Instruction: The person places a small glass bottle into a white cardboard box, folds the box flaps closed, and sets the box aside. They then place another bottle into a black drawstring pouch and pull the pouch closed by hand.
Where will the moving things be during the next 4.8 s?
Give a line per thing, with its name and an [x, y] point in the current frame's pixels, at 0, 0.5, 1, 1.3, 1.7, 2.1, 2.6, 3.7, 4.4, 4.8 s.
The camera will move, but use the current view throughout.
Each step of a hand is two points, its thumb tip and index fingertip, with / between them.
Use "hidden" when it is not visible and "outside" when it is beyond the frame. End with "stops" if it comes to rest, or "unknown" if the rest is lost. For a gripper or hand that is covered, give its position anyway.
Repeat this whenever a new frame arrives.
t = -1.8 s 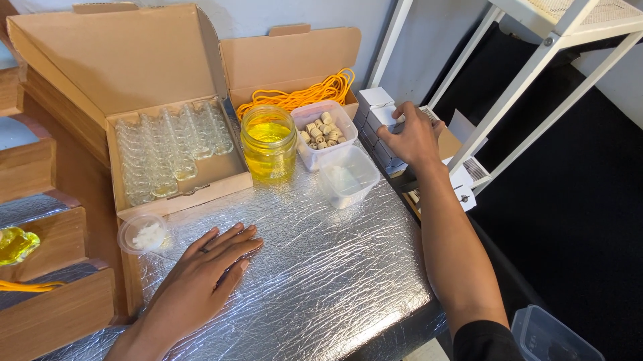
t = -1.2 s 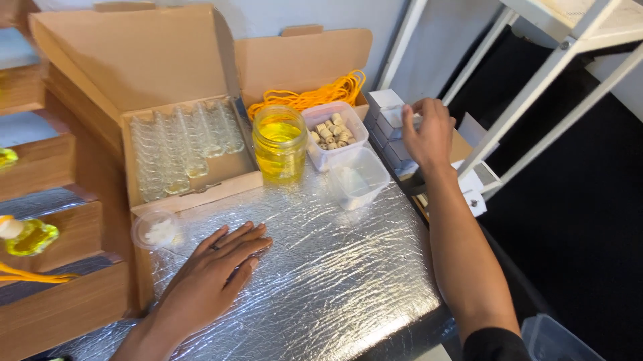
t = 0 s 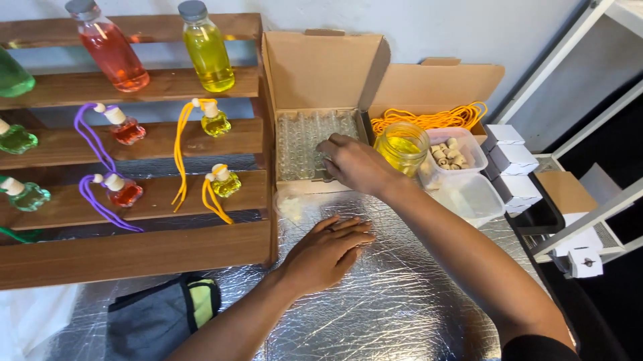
small clear glass bottle: [323, 160] [353, 152] [345, 220] [343, 219] [347, 216] [351, 221] [349, 218] [362, 242] [356, 223] [357, 222]
black cloth pouch with green trim: [161, 319] [161, 319] [161, 319] [161, 319] [161, 319] [161, 319] hidden [357, 257] [360, 256] [363, 256]
left hand: [359, 251]/[373, 240] [357, 250]/[374, 230] [347, 235]/[350, 218] [342, 229]/[344, 203] [373, 256]/[381, 241] [155, 318]/[157, 313] unknown
right hand: [327, 166]/[324, 154] [354, 158]/[352, 148] [357, 228]/[345, 213] [354, 228]/[348, 211] [362, 227]/[354, 211] [361, 229]/[358, 216] [358, 224]/[356, 213] [370, 248]/[357, 238] [365, 234]/[363, 211] [367, 233]/[359, 218]

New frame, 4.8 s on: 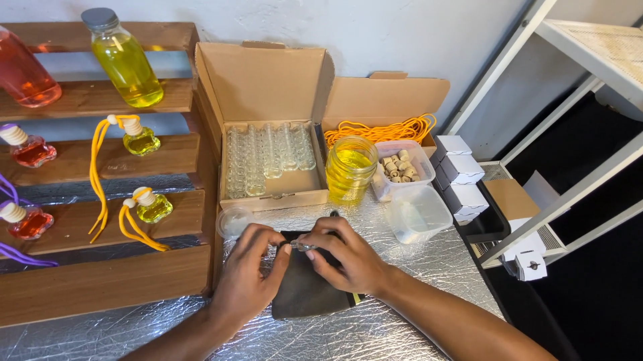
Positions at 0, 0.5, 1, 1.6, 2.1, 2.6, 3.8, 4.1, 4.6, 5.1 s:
left hand: [288, 250]/[285, 246] [271, 243]/[291, 250] [289, 249]/[293, 266] [292, 254]/[296, 249] [298, 260]/[302, 258] [291, 253]/[300, 263] [289, 251]/[296, 258] [290, 250]/[296, 257] [293, 256]/[305, 247] [287, 251]/[303, 245]
right hand: [310, 256]/[301, 240] [310, 255]/[303, 237] [313, 259]/[307, 241] [307, 257]/[302, 235] [306, 257]/[302, 232] [309, 250]/[311, 234] [317, 243]/[304, 228] [314, 245]/[302, 230] stops

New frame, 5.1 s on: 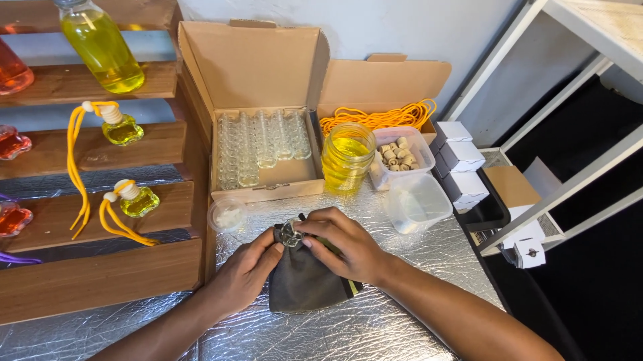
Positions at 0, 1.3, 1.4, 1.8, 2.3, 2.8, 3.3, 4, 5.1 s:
left hand: [282, 245]/[299, 238] [286, 249]/[293, 257] [287, 250]/[291, 255] [294, 258]/[292, 252] [286, 251]/[292, 241] [293, 256]/[292, 244] [282, 251]/[287, 249] [286, 249]/[293, 236] [286, 251]/[296, 238]
right hand: [308, 243]/[297, 226] [304, 248]/[300, 224] [303, 251]/[300, 228] [303, 252]/[297, 234] [304, 250]/[300, 230] [301, 256]/[298, 236] [299, 253]/[294, 228] [299, 256]/[288, 227] [303, 250]/[287, 234]

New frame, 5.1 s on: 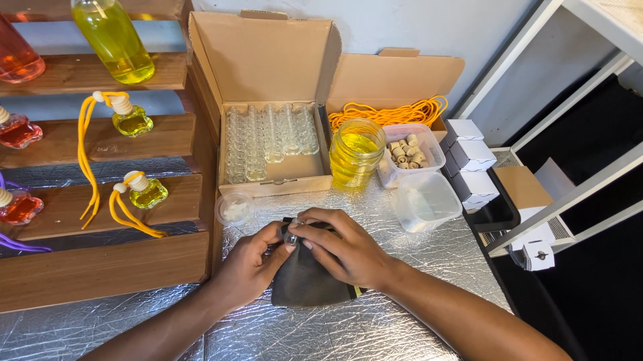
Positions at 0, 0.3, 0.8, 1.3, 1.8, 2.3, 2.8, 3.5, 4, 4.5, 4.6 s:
left hand: [293, 245]/[302, 233] [295, 246]/[300, 242] [293, 246]/[296, 234] [291, 244]/[292, 251] [297, 251]/[304, 237] [296, 253]/[305, 238] [300, 259]/[304, 251] [297, 252]/[300, 242] [294, 250]/[279, 265] [295, 251]/[299, 247] [293, 248]/[286, 261]
right hand: [310, 245]/[294, 228] [309, 244]/[304, 223] [313, 239]/[305, 226] [308, 246]/[306, 228] [311, 248]/[305, 224] [309, 252]/[306, 234] [307, 260]/[306, 233] [307, 252]/[304, 233] [309, 256]/[308, 230] [308, 252]/[303, 226] [307, 252]/[303, 225]

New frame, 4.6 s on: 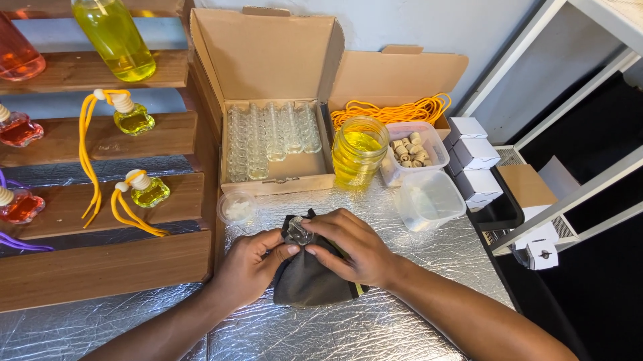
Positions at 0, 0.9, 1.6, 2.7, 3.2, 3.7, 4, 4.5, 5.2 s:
left hand: [295, 248]/[288, 261] [289, 244]/[297, 252] [292, 243]/[293, 249] [295, 246]/[301, 236] [295, 249]/[291, 262] [289, 242]/[303, 238] [292, 244]/[298, 233] [293, 245]/[299, 235] [282, 236]/[281, 249]
right hand: [310, 252]/[305, 225] [311, 251]/[311, 228] [311, 249]/[310, 227] [311, 248]/[311, 224] [311, 251]/[311, 224] [311, 249]/[311, 226] [313, 246]/[310, 231] [314, 248]/[309, 234] [319, 249]/[316, 239]

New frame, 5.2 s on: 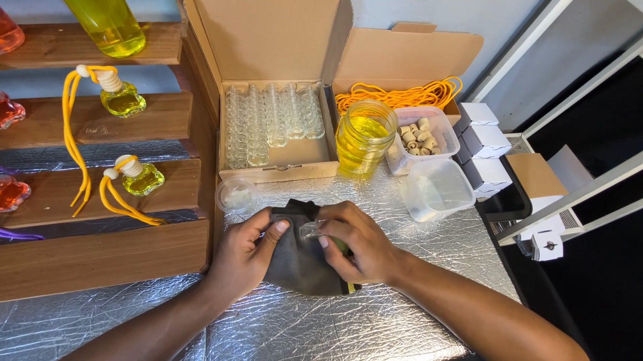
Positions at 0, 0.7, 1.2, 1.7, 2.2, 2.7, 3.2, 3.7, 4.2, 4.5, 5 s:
small clear glass bottle: [310, 231] [295, 235] [302, 231] [303, 223] [307, 236] [303, 239] [300, 238] [309, 230] stops
left hand: [284, 225]/[283, 239] [275, 217]/[293, 221] [295, 223]/[302, 222] [286, 224]/[302, 218] [298, 244]/[302, 230] [290, 220]/[294, 242] [286, 222]/[292, 239] [297, 227]/[311, 216] [304, 238]/[306, 230] [299, 240]/[300, 224] [301, 238]/[305, 222]
right hand: [323, 240]/[320, 230] [308, 248]/[303, 231] [307, 242]/[305, 226] [309, 237]/[314, 231] [313, 245]/[308, 238] [312, 251]/[311, 247] [307, 251]/[315, 250] [310, 241]/[314, 239] [313, 241]/[313, 236] [311, 236]/[314, 233] [313, 235]/[312, 232]

